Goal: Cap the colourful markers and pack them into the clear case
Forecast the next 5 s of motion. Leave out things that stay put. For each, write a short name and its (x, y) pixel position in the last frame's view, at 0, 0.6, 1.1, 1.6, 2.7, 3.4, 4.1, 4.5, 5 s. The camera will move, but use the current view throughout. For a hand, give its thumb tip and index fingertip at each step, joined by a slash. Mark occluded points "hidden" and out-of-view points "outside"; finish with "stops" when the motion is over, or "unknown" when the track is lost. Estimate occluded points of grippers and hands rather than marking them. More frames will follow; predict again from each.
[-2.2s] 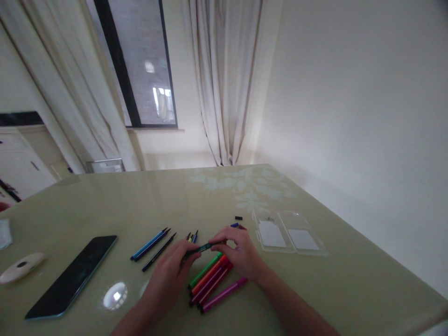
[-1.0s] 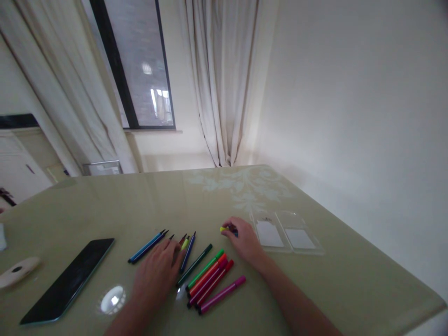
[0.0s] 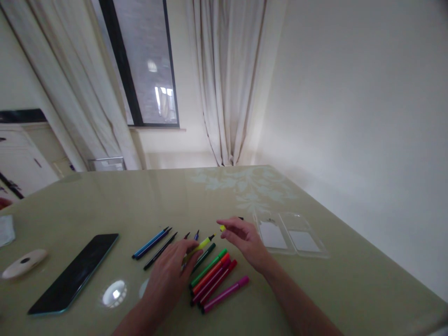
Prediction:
yellow marker: (199, 248) (207, 247) (211, 254) (205, 277) stops
blue marker: (197, 236) (197, 236) (197, 236) (197, 236) (195, 244) (206, 243) (210, 246) stops
navy blue marker: (155, 244) (155, 244) (155, 244) (155, 244) (155, 244) (155, 244) (155, 244) (160, 240) (195, 244)
yellow marker cap: (223, 228) (218, 240) hidden hidden hidden hidden hidden hidden hidden
blue marker cap: (236, 226) (236, 226) (236, 226) (236, 226) (227, 223) (218, 235) hidden hidden hidden
navy blue marker cap: hidden hidden hidden (238, 231) (238, 231) (238, 231) (238, 231) (238, 231) (219, 233)
left hand: (200, 253)/(198, 247) (201, 256)/(205, 250) (206, 263)/(207, 260) (198, 252)/(197, 251) (191, 249)/(190, 249) (196, 249)/(198, 247) (187, 243)/(187, 245) (160, 238)/(158, 241) (195, 246)/(198, 243)
right hand: (223, 232)/(218, 223) (216, 243)/(215, 239) (228, 222)/(224, 220) (239, 222)/(236, 224) (229, 222)/(226, 223) (221, 232)/(217, 234) (239, 225)/(236, 229) (238, 225)/(236, 229) (218, 233)/(215, 233)

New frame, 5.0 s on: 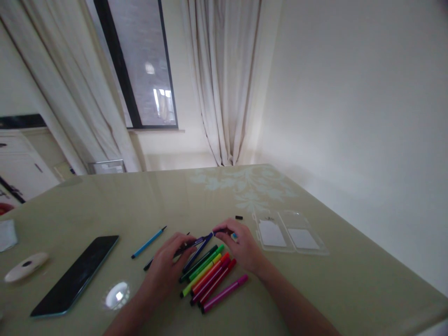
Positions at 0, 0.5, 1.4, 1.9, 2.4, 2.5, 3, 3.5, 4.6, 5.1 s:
navy blue marker: (194, 244) (199, 249) (198, 257) stops
light blue marker: (149, 243) (149, 243) (149, 243) (158, 232) (200, 245) (200, 244) (205, 249) (204, 253) (198, 258) (198, 258)
black marker: (153, 260) (153, 260) (153, 260) (153, 260) (153, 260) (153, 260) (153, 260) (153, 260) (167, 238) (168, 243)
navy blue marker cap: (218, 232) (210, 244) hidden hidden hidden hidden hidden hidden hidden hidden
light blue marker cap: hidden hidden (236, 236) (230, 228) (219, 237) (219, 236) (216, 246) hidden hidden hidden
brown marker cap: hidden (242, 227) (242, 227) (242, 227) (242, 227) (242, 227) (242, 227) (242, 227) (222, 234) (223, 233)
left hand: (195, 246)/(197, 243) (198, 251)/(202, 248) (190, 245)/(191, 245) (157, 235)/(157, 236) (197, 250)/(199, 247) (197, 249)/(200, 247) (200, 253)/(205, 251) (198, 253)/(199, 250) (173, 237)/(174, 234) (181, 242)/(179, 243)
right hand: (217, 232)/(214, 233) (209, 245)/(208, 242) (236, 236)/(234, 235) (227, 230)/(225, 228) (216, 238)/(215, 236) (215, 238)/(214, 236) (211, 250)/(210, 245) (241, 215)/(239, 217) (216, 239)/(216, 237) (216, 238)/(216, 235)

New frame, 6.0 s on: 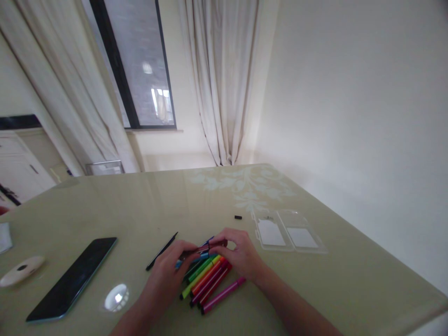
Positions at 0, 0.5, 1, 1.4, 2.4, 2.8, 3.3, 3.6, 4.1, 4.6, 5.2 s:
clear plastic marker case: (288, 231) (288, 231) (288, 231) (288, 231) (288, 231) (283, 228) (267, 229) (263, 231) (261, 230) (260, 230) (256, 228)
dark green marker: (196, 266) (196, 266) (196, 266) (196, 266) (196, 266) hidden hidden hidden (205, 237) hidden hidden
yellow marker: (200, 277) (200, 277) (200, 277) (200, 277) (200, 277) (217, 262) (210, 251) (207, 247) (206, 246) (225, 249) (219, 232)
blue marker: (201, 248) (201, 248) (201, 248) (201, 248) (201, 248) (211, 244) (209, 234) (207, 228) (203, 226) hidden hidden
navy blue marker: hidden hidden (194, 256) hidden hidden hidden hidden hidden (202, 228) hidden hidden
light blue marker: (198, 259) (198, 259) (198, 259) (198, 259) (198, 259) (211, 248) (207, 239) (204, 234) (203, 232) hidden hidden
brown marker: (202, 248) (198, 246) (193, 244) (193, 244) (193, 244) (193, 244) (191, 238) (189, 231) (198, 222) (197, 226) (194, 214)
black marker: (162, 251) (162, 251) (168, 241) (198, 243) (185, 246) (181, 253) (177, 247) (181, 243) (187, 237) (193, 231) (193, 219)
bright green marker: (202, 267) (202, 267) (202, 267) (202, 267) (202, 267) (216, 251) (212, 243) (207, 238) (204, 237) (215, 235) (211, 222)
orange marker: (209, 275) (209, 275) (209, 275) (209, 275) (209, 275) (219, 265) (213, 256) (209, 250) (205, 249) (224, 253) (217, 235)
pink marker: (209, 283) (209, 283) (209, 283) (209, 283) (209, 283) (220, 269) (214, 260) (210, 255) (206, 254) (227, 261) (218, 242)
red marker: (215, 285) (215, 285) (215, 285) (215, 285) (215, 285) (222, 279) (215, 265) (211, 260) (206, 260) (226, 265) (218, 245)
magenta marker: (224, 295) (224, 295) (224, 295) (224, 295) (224, 295) (227, 290) (215, 267) (210, 259) (204, 262) (217, 260) (212, 242)
black marker cap: (238, 217) (238, 217) (235, 221) (216, 233) hidden hidden hidden hidden hidden hidden hidden
left hand: (197, 252)/(197, 252) (198, 250)/(196, 251) (170, 237)/(168, 242) (196, 248)/(199, 245) (189, 240)/(189, 239) (219, 290)/(208, 250) (211, 263)/(204, 234) (203, 250)/(195, 223) (191, 218)/(184, 214) (224, 255)/(212, 226) (219, 237)/(210, 214)
right hand: (209, 249)/(208, 244) (222, 226)/(219, 219) (236, 224)/(233, 224) (214, 236)/(211, 234) (251, 206)/(248, 202) (270, 213)/(270, 211) (255, 215)/(255, 211) (250, 216)/(251, 212) (248, 217)/(248, 212) (252, 215)/(248, 214) (246, 214)/(245, 215)

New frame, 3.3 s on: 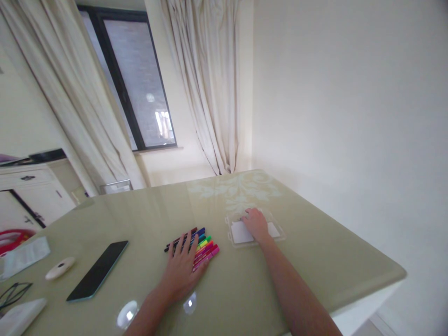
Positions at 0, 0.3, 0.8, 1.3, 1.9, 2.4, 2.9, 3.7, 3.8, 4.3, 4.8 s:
clear plastic marker case: (255, 228) (252, 230) (251, 230) (250, 229) (244, 226) stops
dark green marker: hidden hidden (200, 237) hidden hidden (200, 219) (191, 222) stops
yellow marker: (201, 245) (198, 241) (198, 242) (208, 238) (203, 226) (200, 220) (189, 223) stops
blue marker: (200, 231) (199, 228) (198, 228) hidden hidden hidden (191, 220) stops
navy blue marker: hidden hidden (199, 232) hidden hidden hidden (191, 222) stops
light blue marker: (201, 238) (199, 234) (199, 234) hidden hidden hidden (191, 223) stops
brown marker: (186, 236) (185, 231) (195, 225) (191, 226) (190, 218) stops
black marker: (176, 245) (179, 242) (184, 236) (189, 231) (189, 222) (189, 218) stops
bright green marker: (205, 241) (201, 238) (201, 239) (207, 235) (206, 224) (205, 225) (204, 225) (198, 231) (198, 230) (204, 217) (227, 216)
orange marker: (203, 248) (200, 244) (199, 245) (208, 241) (203, 229) hidden hidden (181, 225) stops
pink marker: (204, 251) (200, 247) (199, 249) (208, 245) (201, 232) (196, 223) (180, 227) stops
red marker: (204, 255) (201, 251) (199, 253) (208, 248) (202, 235) (198, 228) (183, 233) stops
magenta marker: (206, 259) (203, 253) (200, 258) (208, 252) (203, 238) (199, 233) (195, 232) (186, 236) stops
left hand: (205, 259)/(200, 236) (199, 249)/(192, 227) (188, 223)/(184, 220) (216, 251)/(207, 228) (212, 237)/(205, 219) (210, 238)/(208, 230) (206, 238)/(203, 241) (188, 231)/(190, 236) (187, 231)/(189, 236) (197, 223)/(200, 228) (223, 246)/(222, 237)
right hand: (245, 216)/(246, 213) (241, 218)/(242, 214) (239, 218)/(240, 214) (242, 217)/(239, 216) (237, 216)/(237, 218) (237, 219)/(235, 212) (240, 219)/(237, 215) (240, 220)/(237, 217) (240, 220)/(237, 217) (223, 219)/(222, 222) (228, 213)/(229, 218)

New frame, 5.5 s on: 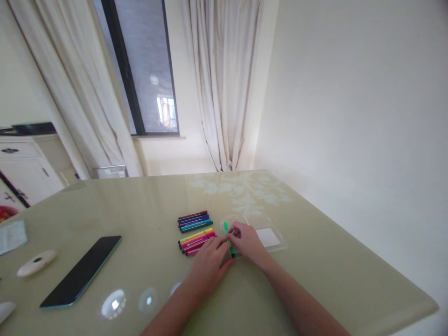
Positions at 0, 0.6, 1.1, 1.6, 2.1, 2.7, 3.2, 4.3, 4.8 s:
yellow marker: (196, 236) (196, 236) (199, 235) (223, 235) (238, 230) (234, 238) stops
light blue marker: (196, 225) (196, 225) (196, 225) (196, 225) (196, 225) (196, 225) (196, 225) (194, 229) (229, 224)
left hand: (231, 260)/(234, 247) (224, 245)/(226, 241) (193, 233)/(194, 238) (222, 236)/(223, 231) (231, 260)/(236, 250) (228, 259)/(237, 251) (229, 259)/(238, 256) (180, 230)/(182, 231) (216, 233)/(219, 232)
right hand: (229, 236)/(228, 236) (229, 235)/(228, 239) (231, 229)/(228, 233) (223, 227)/(221, 234) (234, 222)/(233, 226) (233, 233)/(231, 235) (234, 237)/(233, 241) (231, 231)/(231, 236) (226, 225)/(223, 231)

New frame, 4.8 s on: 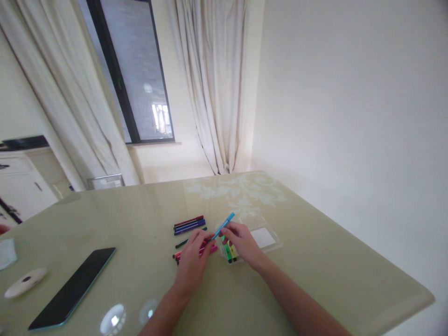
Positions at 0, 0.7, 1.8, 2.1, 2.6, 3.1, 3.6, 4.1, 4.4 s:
dark green marker: (189, 239) (189, 239) (189, 239) (189, 239) (193, 234) (227, 224) (235, 237) (236, 240) (236, 242)
light blue marker: (222, 228) (234, 234) (230, 240) stops
left hand: (211, 238)/(215, 236) (229, 268)/(238, 257) (226, 266)/(238, 254) (227, 262)/(237, 251) (185, 237)/(187, 238) (221, 247)/(223, 241) (230, 267)/(238, 257) (227, 264)/(239, 256) (226, 265)/(240, 255)
right hand: (221, 228)/(219, 235) (234, 229)/(231, 228) (233, 237)/(231, 239) (234, 238)/(232, 242) (233, 236)/(231, 238) (228, 221)/(226, 225) (232, 237)/(234, 233) stops

